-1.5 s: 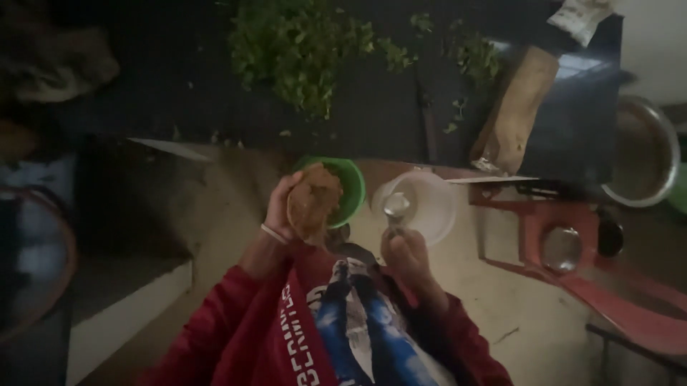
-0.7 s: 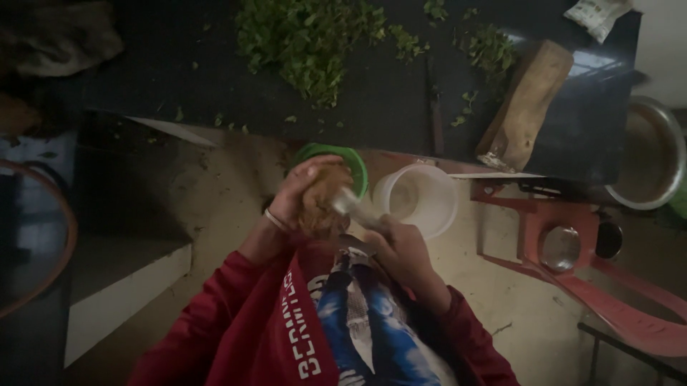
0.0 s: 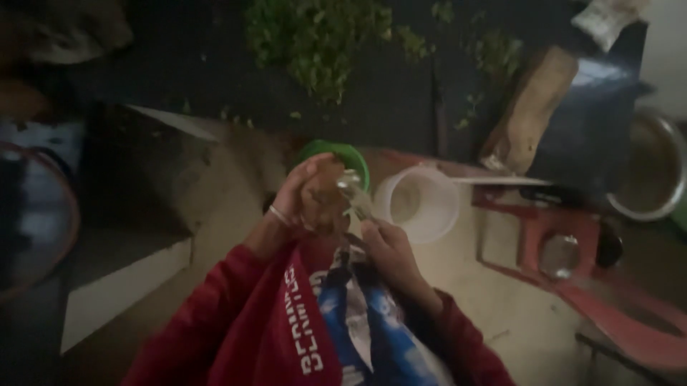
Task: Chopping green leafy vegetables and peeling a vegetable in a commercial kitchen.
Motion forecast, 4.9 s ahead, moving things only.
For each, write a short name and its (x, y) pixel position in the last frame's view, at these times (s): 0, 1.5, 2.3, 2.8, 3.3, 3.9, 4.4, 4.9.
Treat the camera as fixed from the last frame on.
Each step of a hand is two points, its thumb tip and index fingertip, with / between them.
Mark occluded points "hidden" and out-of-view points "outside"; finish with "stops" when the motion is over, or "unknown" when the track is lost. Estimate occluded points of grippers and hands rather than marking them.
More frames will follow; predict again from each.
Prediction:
shiny metal pestle: (360, 200) (400, 194) (373, 165) (371, 161) (370, 168) (370, 193) (378, 182) (388, 182)
left hand: (322, 172)/(339, 159) (319, 167)/(338, 157) (320, 165)/(333, 154) (327, 168)/(339, 157) (323, 163)/(343, 166) (312, 161)/(330, 161) (326, 183)/(351, 172) (313, 170)/(344, 177)
right hand: (368, 240)/(363, 240) (374, 222)/(385, 228) (356, 206)/(358, 202) (346, 204)/(353, 195) (348, 204)/(359, 205) (367, 217)/(362, 217) (365, 208)/(365, 213) (381, 207)/(370, 218)

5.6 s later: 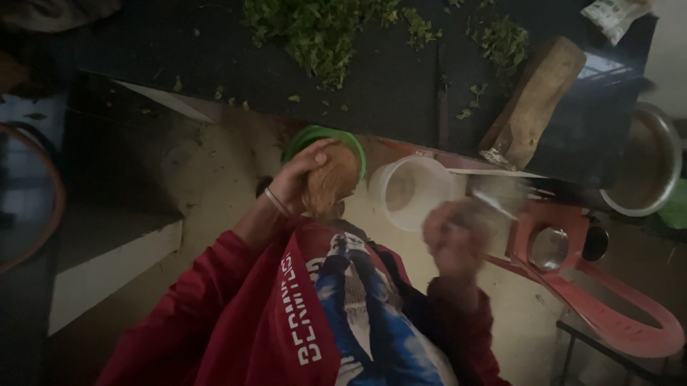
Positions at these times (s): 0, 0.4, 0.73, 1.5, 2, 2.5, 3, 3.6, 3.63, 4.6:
brown husked coconut: (332, 178) (326, 184) (326, 184) (323, 191) (318, 188) (315, 183) (332, 196) (341, 185) (339, 186) (335, 191)
shiny metal pestle: (488, 209) (373, 194) (574, 319) (363, 207) (439, 222) (393, 192) (375, 156) (395, 154) (393, 154) (378, 164)
left hand: (323, 158)/(338, 141) (319, 164)/(339, 147) (316, 165)/(338, 145) (316, 183)/(340, 161) (295, 167)/(333, 153) (295, 145)/(341, 155) (323, 150)/(361, 173) (319, 193)/(345, 153) (329, 198)/(345, 153) (342, 199)/(351, 164)
right hand: (458, 231)/(435, 224) (374, 224)/(382, 220) (511, 307)/(472, 269) (369, 236)/(377, 239) (441, 246)/(418, 250) (386, 219)/(383, 229) (342, 210)/(381, 162) (363, 193)/(376, 183) (363, 193)/(376, 185) (357, 209)/(368, 194)

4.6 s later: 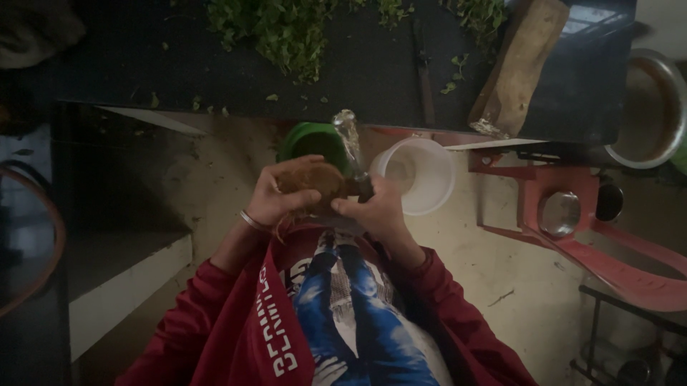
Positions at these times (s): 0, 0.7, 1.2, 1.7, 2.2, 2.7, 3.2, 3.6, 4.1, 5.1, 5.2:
brown husked coconut: (311, 187) (319, 200) (326, 203) (329, 198) (329, 203) (331, 202) (340, 200) (317, 184) (313, 164) (297, 157) (297, 154)
shiny metal pestle: (353, 153) (345, 167) (353, 167) (355, 164) (356, 173) (358, 175) (366, 174) (387, 158) (357, 146) (578, 256) (544, 287)
left hand: (317, 194)/(324, 157) (325, 214)/(333, 175) (329, 222)/(342, 181) (328, 216)/(344, 179) (326, 224)/(348, 188) (325, 223)/(353, 191) (334, 226)/(360, 193) (310, 196)/(326, 158) (297, 165)/(301, 139) (265, 130)/(299, 124) (265, 133)/(304, 126)
right hand: (337, 203)/(348, 185) (333, 226)/(327, 186) (344, 231)/(333, 182) (347, 222)/(334, 180) (345, 227)/(336, 185) (345, 230)/(335, 185) (354, 230)/(346, 190) (376, 205)/(366, 190) (323, 200)/(340, 172) (464, 220)/(436, 208) (447, 246)/(422, 216)

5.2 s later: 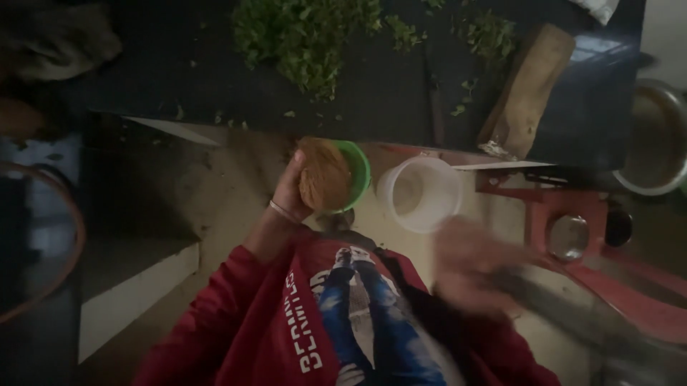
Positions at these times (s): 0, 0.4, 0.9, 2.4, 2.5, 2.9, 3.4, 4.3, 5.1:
shiny metal pestle: (569, 311) (488, 182) (403, 188) (460, 268) (355, 204) (518, 308) (426, 187) (390, 193) (368, 199)
left hand: (296, 154)/(330, 148) (288, 150)/(323, 145) (291, 150)/(325, 146) (286, 140)/(320, 139) (289, 141)/(320, 139) (285, 137)/(317, 137) (290, 140)/(319, 140) (315, 157)/(329, 150) (322, 164)/(338, 147)
right hand: (472, 267)/(446, 238) (474, 219)/(441, 212) (398, 221)/(392, 216) (416, 231)/(418, 235) (369, 223)/(377, 226) (420, 238)/(413, 241) (397, 204)/(400, 216) (375, 216)/(383, 222) (366, 224)/(376, 229)

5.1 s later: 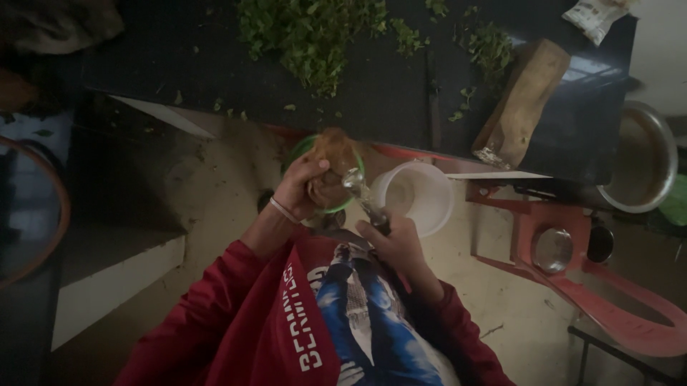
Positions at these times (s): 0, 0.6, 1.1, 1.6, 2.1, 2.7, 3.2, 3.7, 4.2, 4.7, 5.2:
shiny metal pestle: (366, 200) (391, 190) (481, 117) (467, 107) (461, 118) stops
left hand: (325, 162)/(340, 147) (328, 158)/(325, 140) (335, 161)/(329, 147) (329, 164)/(319, 146) (334, 158)/(336, 148) (336, 157)/(349, 161) (330, 155)/(347, 158) (336, 149)/(349, 156) (331, 159)/(347, 161) (332, 162)/(350, 179) (323, 174)/(336, 188)
right hand: (362, 225)/(371, 231) (391, 210)/(390, 213) (472, 122)/(475, 134) (461, 117)/(473, 118) (352, 198)/(367, 164) (331, 190)/(351, 179) (323, 189)/(346, 177) (335, 166)/(350, 166) (326, 170)/(343, 170) (323, 188)/(345, 197) (316, 202)/(336, 206)

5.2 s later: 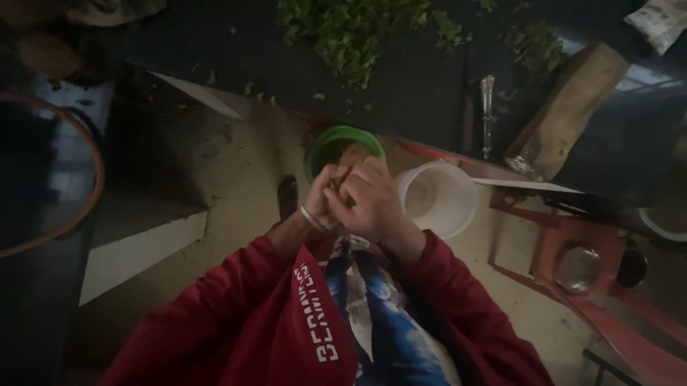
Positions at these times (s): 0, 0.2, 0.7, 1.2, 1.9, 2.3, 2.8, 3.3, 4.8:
brown husked coconut: (350, 172) (353, 173) (358, 174) (362, 176) (360, 190) (361, 198) (364, 170) (361, 165) (371, 163)
left hand: (339, 167)/(350, 182) (341, 170)/(357, 180) (347, 164)/(364, 176) (359, 200)/(369, 195) (357, 199)/(373, 197) (357, 210)/(372, 203) (360, 173)/(381, 177) (364, 158)/(372, 149) (386, 180)/(380, 142)
right hand: (328, 193)/(348, 200) (330, 197)/(349, 205) (334, 192)/(345, 175) (333, 199)/(351, 203) (342, 229)/(369, 236) (334, 242)/(353, 258) (343, 205)/(363, 215) (385, 168)/(401, 159) (350, 191)/(365, 158)

